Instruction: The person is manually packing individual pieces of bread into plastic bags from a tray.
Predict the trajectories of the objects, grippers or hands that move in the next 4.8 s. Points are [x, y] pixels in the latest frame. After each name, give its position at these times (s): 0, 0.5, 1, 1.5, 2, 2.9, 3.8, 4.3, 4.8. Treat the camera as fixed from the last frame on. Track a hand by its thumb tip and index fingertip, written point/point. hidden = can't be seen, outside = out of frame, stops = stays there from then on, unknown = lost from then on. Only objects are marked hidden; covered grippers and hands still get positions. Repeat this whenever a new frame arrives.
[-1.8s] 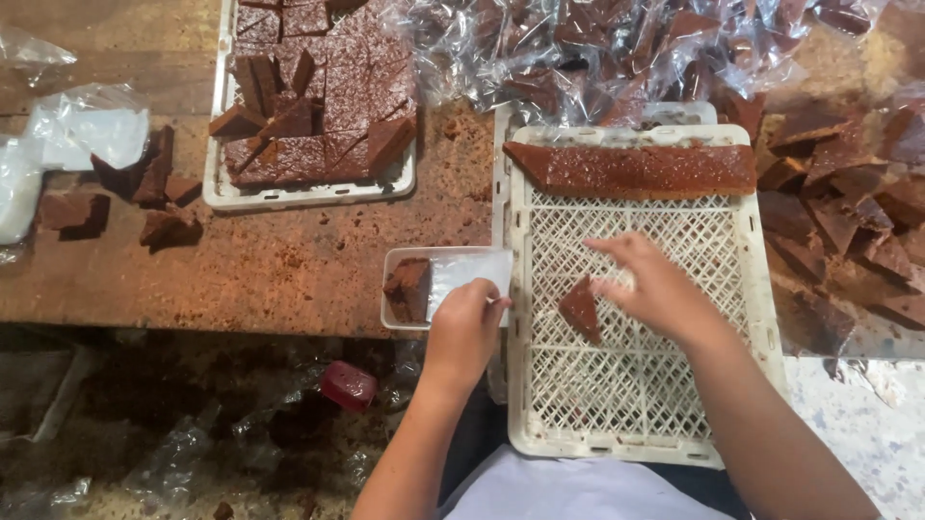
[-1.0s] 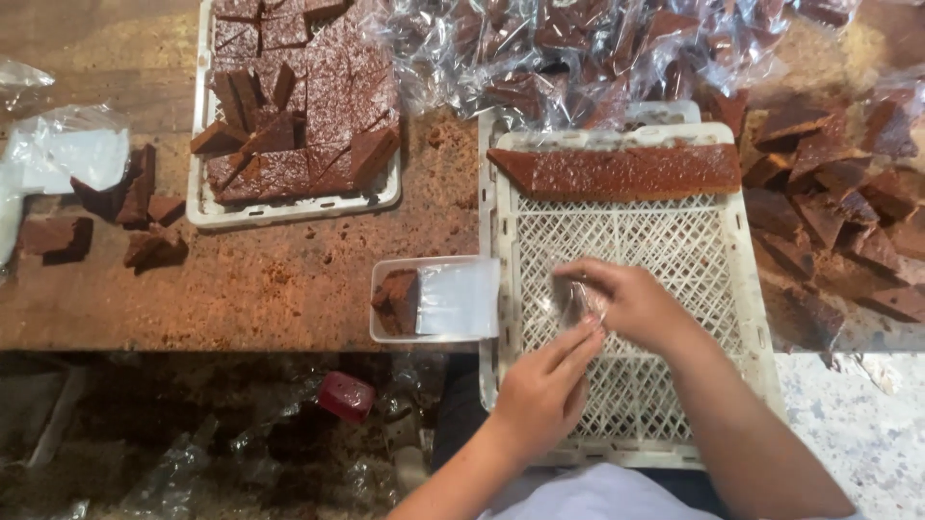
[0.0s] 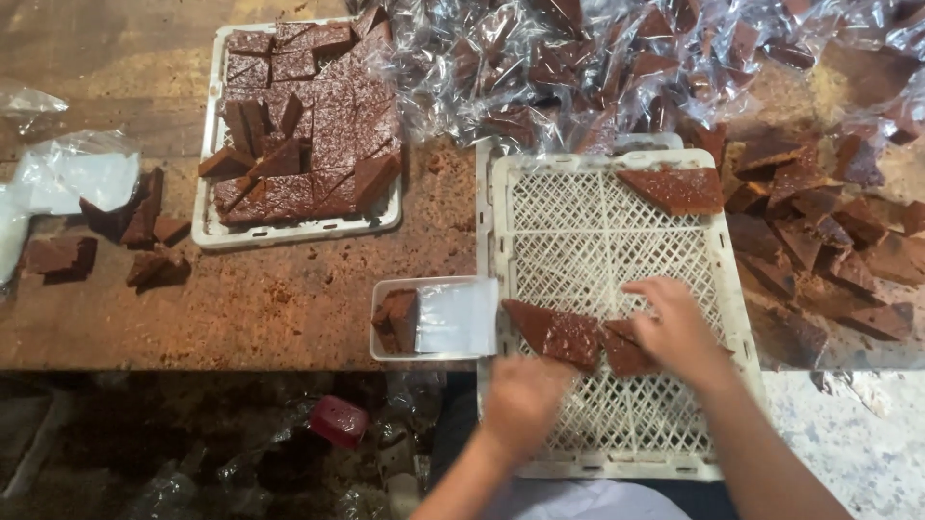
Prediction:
triangular brown bread piece: [673, 273] [715, 353] [651, 336] [549, 342] hidden hidden hidden hidden hidden
triangular brown bread piece: [624, 329] [680, 335] [680, 335] [680, 335] [680, 335] [535, 345] [631, 347] hidden hidden
triangular brown bread piece: [623, 355] [652, 371] [652, 371] [652, 371] [652, 371] [652, 371] [652, 371] [618, 375] [606, 348]
small clear plastic bag: hidden [463, 302] [464, 310] [529, 332] hidden hidden hidden hidden hidden
small clear plastic bag: hidden hidden hidden hidden [467, 300] [520, 327] [626, 344] hidden hidden
left hand: [552, 367]/[555, 374] [484, 327]/[481, 332] [465, 321]/[471, 306] [530, 373]/[543, 310] [488, 318]/[480, 314] [517, 357]/[534, 307] [523, 341]/[537, 322] [446, 311]/[444, 304] [472, 323]/[481, 287]
right hand: [627, 316]/[616, 290] [699, 348]/[700, 308] [646, 354]/[635, 332] [558, 367]/[540, 343] [676, 318]/[676, 288] [584, 375]/[556, 351] [647, 345]/[622, 321] [614, 407]/[610, 365] [623, 363]/[603, 340]

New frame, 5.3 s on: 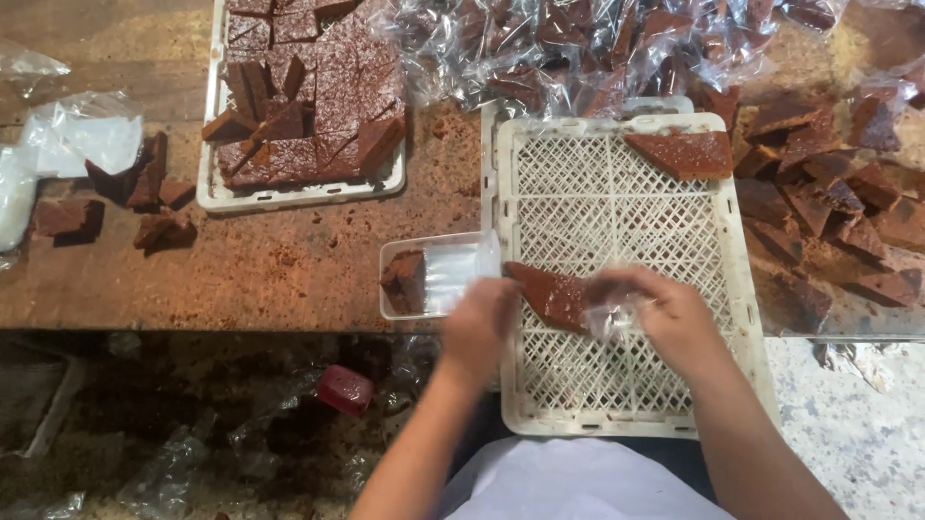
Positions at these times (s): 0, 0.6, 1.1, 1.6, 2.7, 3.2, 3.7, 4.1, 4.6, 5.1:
triangular brown bread piece: [574, 296] [582, 301] [550, 270] [520, 308] hidden hidden hidden hidden hidden hidden
triangular brown bread piece: [559, 309] [559, 309] [559, 309] hidden [557, 317] [531, 286] hidden hidden hidden hidden
triangular brown bread piece: [532, 282] [532, 282] [532, 282] [532, 282] [532, 282] [547, 286] [560, 290] [508, 293] [551, 268] hidden
small clear plastic bag: hidden hidden hidden hidden [466, 286] [543, 286] hidden hidden hidden hidden
small clear plastic bag: hidden hidden hidden hidden hidden hidden [466, 289] [495, 285] [558, 286] hidden
left hand: [515, 313]/[519, 293] [483, 290]/[470, 286] [474, 300]/[481, 276] [479, 303]/[492, 268] [479, 295]/[482, 287] [559, 334]/[569, 291] [479, 294]/[478, 291] [488, 305]/[505, 270] [549, 361]/[573, 325] [341, 345]/[364, 354]
right hand: [628, 301]/[603, 278] [579, 315]/[589, 283] [572, 298]/[559, 275] [549, 329]/[537, 317] [548, 341]/[551, 288] [561, 325]/[546, 321] [554, 314]/[562, 293] [542, 315]/[519, 291] [565, 312]/[557, 283] [874, 341]/[903, 338]

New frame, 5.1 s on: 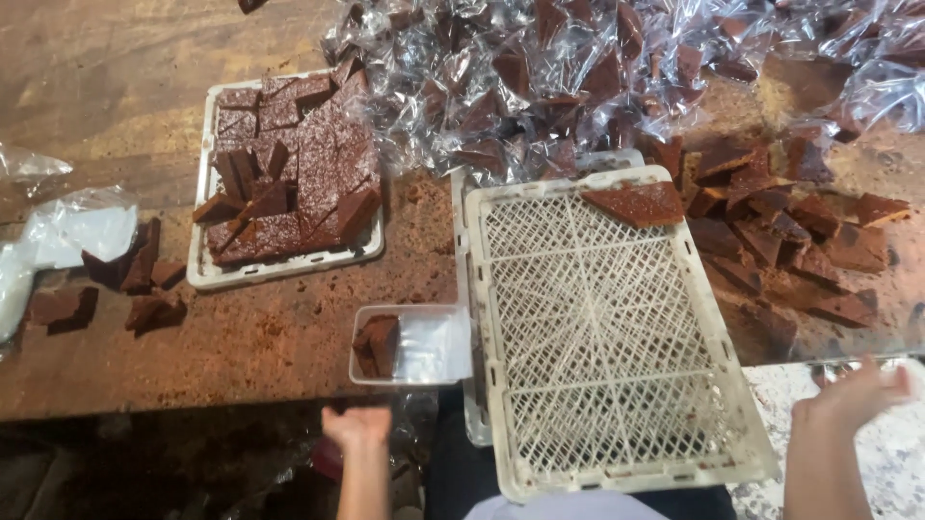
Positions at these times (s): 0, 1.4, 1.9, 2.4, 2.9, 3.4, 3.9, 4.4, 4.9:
triangular brown bread piece: [665, 199] [657, 192] [611, 239] [594, 305] [586, 296] [606, 291] [581, 325] [532, 335] [553, 134]
triangular brown bread piece: [608, 202] [613, 194] [585, 234] [544, 330] [550, 304] stops
triangular brown bread piece: [645, 214] [642, 205] [602, 240] [577, 326] [585, 301] stops
small clear plastic bag: hidden hidden hidden hidden hidden [442, 340] [439, 339] [480, 353] [552, 150]
right hand: [841, 357]/[868, 351] [617, 241]/[644, 188] [595, 259]/[601, 231] [582, 313]/[592, 290] [583, 309]/[585, 296] [603, 309]/[601, 292] [581, 336]/[578, 319] [538, 355]/[527, 337] [589, 285]/[596, 228]

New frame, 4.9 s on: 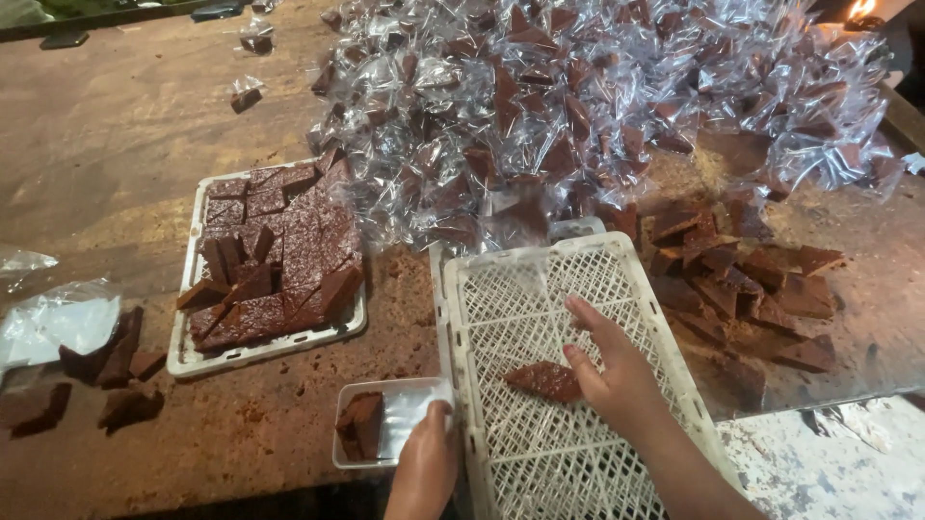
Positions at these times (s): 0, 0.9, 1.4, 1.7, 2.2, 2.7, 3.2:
triangular brown bread piece: [529, 378] [489, 416] [507, 127] hidden hidden hidden hidden
triangular brown bread piece: [559, 384] [559, 384] [559, 384] [544, 365] [486, 402] [476, 435] [501, 432]
small clear plastic bag: [425, 413] [481, 414] [530, 153] hidden hidden hidden hidden
small clear plastic bag: hidden hidden [422, 409] [425, 412] [459, 408] [464, 415] [527, 416]
left hand: [442, 439]/[448, 417] [483, 438]/[493, 381] [445, 430]/[447, 443] [442, 431]/[449, 418] [454, 424]/[470, 389] [463, 417]/[464, 392] [549, 479]/[577, 435]
right hand: [565, 354]/[567, 300] [541, 436]/[497, 404] [607, 342]/[573, 312] [575, 364]/[574, 333] [564, 411]/[539, 376] [534, 438]/[505, 423] [538, 420]/[538, 399]

